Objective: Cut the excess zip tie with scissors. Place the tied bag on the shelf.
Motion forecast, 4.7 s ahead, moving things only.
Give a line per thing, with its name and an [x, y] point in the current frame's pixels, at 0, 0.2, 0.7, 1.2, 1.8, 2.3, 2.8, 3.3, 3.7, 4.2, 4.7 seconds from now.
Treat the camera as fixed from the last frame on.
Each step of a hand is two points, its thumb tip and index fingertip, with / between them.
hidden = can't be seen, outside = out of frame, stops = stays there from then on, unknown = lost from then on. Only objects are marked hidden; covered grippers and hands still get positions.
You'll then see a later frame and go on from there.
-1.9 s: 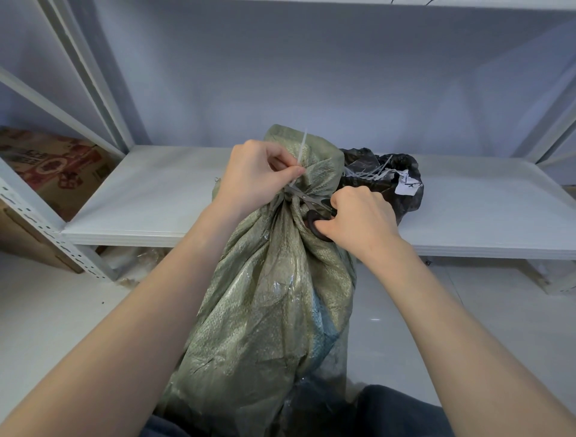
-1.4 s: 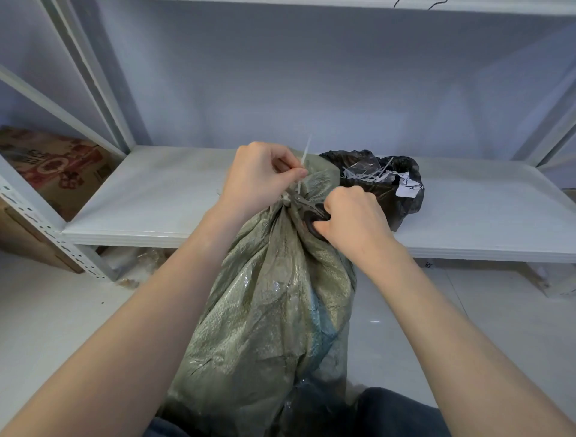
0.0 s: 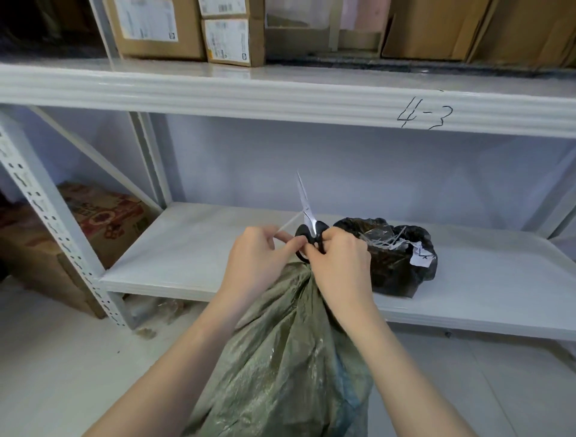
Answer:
black-handled scissors: [310, 224] [274, 217] [238, 274] stops
green woven sack: [288, 356] [288, 356] [288, 356] [288, 356] [288, 356] [288, 356] [288, 356] [288, 356] [288, 356] [279, 368] [281, 373]
white zip tie tail: [287, 224] [248, 219] [237, 253] [231, 272] [269, 233] [369, 231] [381, 233] hidden hidden hidden hidden
left hand: [304, 232]/[296, 247] [257, 224]/[255, 239] [206, 255]/[205, 261] [227, 269]/[228, 273] [274, 239]/[270, 213] [363, 242]/[364, 201] [356, 249]/[364, 216] [351, 240]/[354, 204] [323, 267]/[320, 223] [303, 309]/[287, 269] [320, 301]/[298, 291]
right hand: [301, 235]/[319, 253] [266, 234]/[274, 235] [236, 259]/[233, 243] [244, 274]/[241, 258] [287, 233]/[293, 216] [384, 231]/[380, 233] [398, 230]/[390, 228] [382, 222]/[386, 206] [339, 248]/[349, 217] [300, 306]/[321, 270] [303, 290]/[316, 270]

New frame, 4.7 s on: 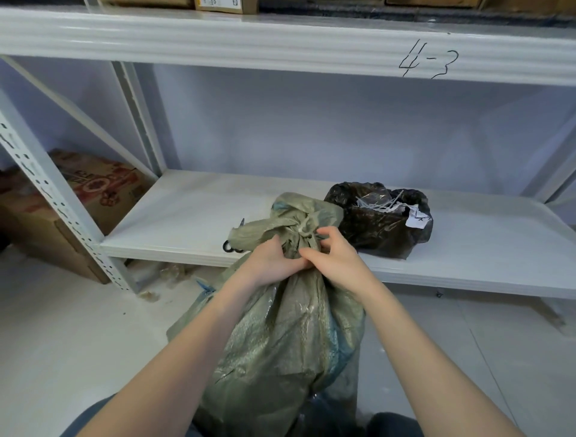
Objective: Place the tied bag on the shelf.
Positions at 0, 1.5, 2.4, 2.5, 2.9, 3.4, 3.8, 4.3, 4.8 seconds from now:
green woven sack: [279, 329] [264, 311] [282, 228] [291, 201] [365, 63] hidden hidden outside outside
left hand: [315, 258]/[294, 250] [278, 234]/[294, 225] [366, 67]/outside unknown
right hand: [298, 247]/[312, 229] [275, 255]/[280, 254] outside outside unknown

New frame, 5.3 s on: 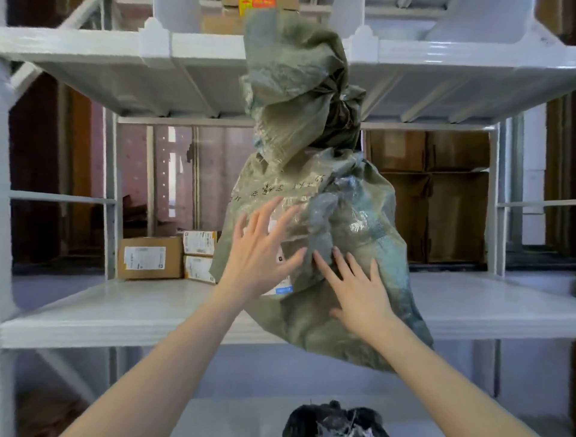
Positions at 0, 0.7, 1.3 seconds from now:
left hand: [304, 246]/[296, 205] [314, 300]/[305, 260] [309, 295]/[302, 260]
right hand: [325, 303]/[319, 245] [351, 268]/[328, 232] [345, 270]/[325, 233]

